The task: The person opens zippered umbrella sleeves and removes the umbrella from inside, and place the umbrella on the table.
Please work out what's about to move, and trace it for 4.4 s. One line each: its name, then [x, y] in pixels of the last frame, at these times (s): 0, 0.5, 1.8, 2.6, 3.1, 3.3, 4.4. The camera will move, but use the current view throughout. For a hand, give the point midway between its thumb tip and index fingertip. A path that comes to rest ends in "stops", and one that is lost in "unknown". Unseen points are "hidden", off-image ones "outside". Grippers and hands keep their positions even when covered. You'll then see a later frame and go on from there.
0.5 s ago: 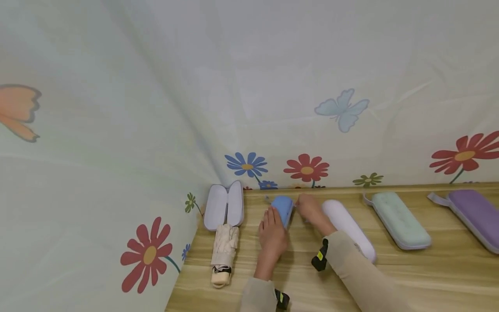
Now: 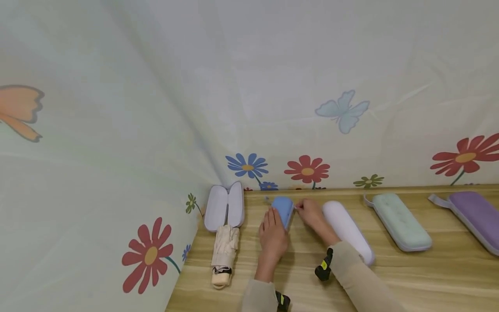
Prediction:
blue zippered umbrella case: [279, 221] [280, 222] [284, 221] [284, 221] [289, 221] [292, 223] [290, 219]
left hand: [275, 217] [275, 217] [283, 214] [286, 204] unknown
right hand: [290, 206] [292, 208] [293, 234] [298, 243] [303, 239] [309, 238] [311, 231]

